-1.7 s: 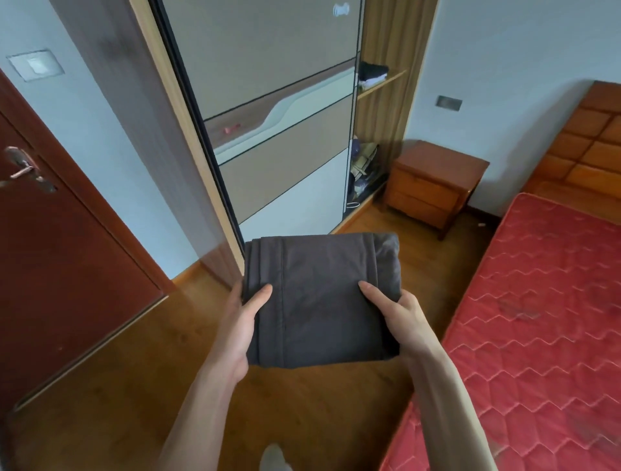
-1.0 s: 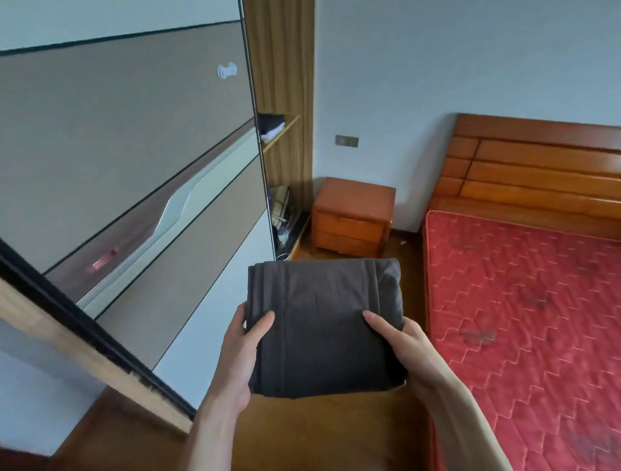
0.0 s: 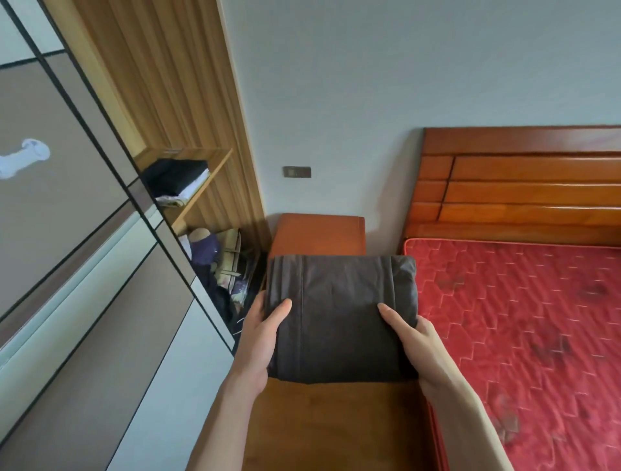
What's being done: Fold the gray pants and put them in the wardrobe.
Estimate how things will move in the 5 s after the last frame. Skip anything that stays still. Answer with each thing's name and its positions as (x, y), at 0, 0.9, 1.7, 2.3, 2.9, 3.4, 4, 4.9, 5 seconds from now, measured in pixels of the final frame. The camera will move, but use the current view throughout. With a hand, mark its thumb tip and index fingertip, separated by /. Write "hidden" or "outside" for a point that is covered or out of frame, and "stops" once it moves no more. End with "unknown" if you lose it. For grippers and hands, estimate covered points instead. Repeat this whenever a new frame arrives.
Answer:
folded gray pants: (341, 318) (311, 186) (252, 157) (218, 153) (173, 156) (172, 171) stops
left hand: (287, 295)/(278, 285) (288, 174)/(281, 178) (234, 150)/(227, 158) (209, 149)/(190, 156) (161, 156)/(147, 162) (160, 173)/(148, 179) (159, 173)/(142, 175) (173, 162)/(157, 165) (174, 162)/(158, 164)
right hand: (379, 306)/(374, 312) (331, 174)/(333, 185) (269, 140)/(268, 149) (229, 136)/(230, 142) (183, 141)/(182, 145) (180, 154)/(180, 159) (181, 152)/(179, 152) (192, 158)/(186, 153) (193, 157)/(187, 151)

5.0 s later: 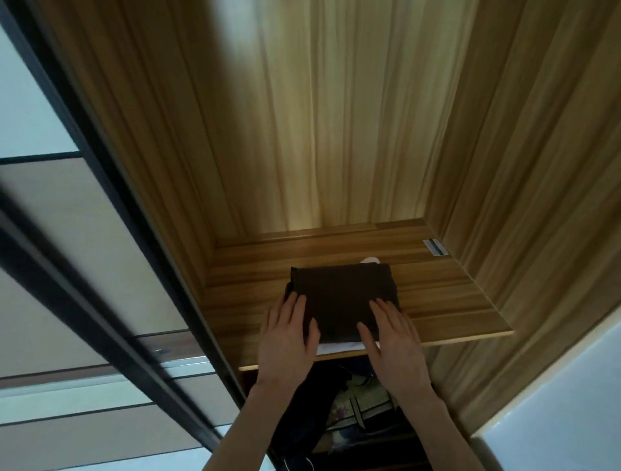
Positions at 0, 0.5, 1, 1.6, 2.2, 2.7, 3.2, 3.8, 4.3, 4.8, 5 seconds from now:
sliding wardrobe door with white latch: (58, 359) (58, 359) (58, 359) (58, 359) outside outside outside (84, 264) (141, 265) (199, 258) (219, 253)
left hand: (312, 319)/(303, 297) (174, 405)/(172, 367) outside outside outside outside (32, 361)/outside (146, 349)/(114, 304) (156, 331)/(110, 285) (190, 331)/(155, 286) (199, 333)/(164, 289)
right hand: (362, 328)/(373, 306) (236, 376)/(256, 340) outside/(64, 421) outside outside outside (69, 357)/(82, 312) (202, 337)/(225, 294) (213, 318)/(229, 274) (244, 315)/(270, 265) (271, 313)/(300, 263)

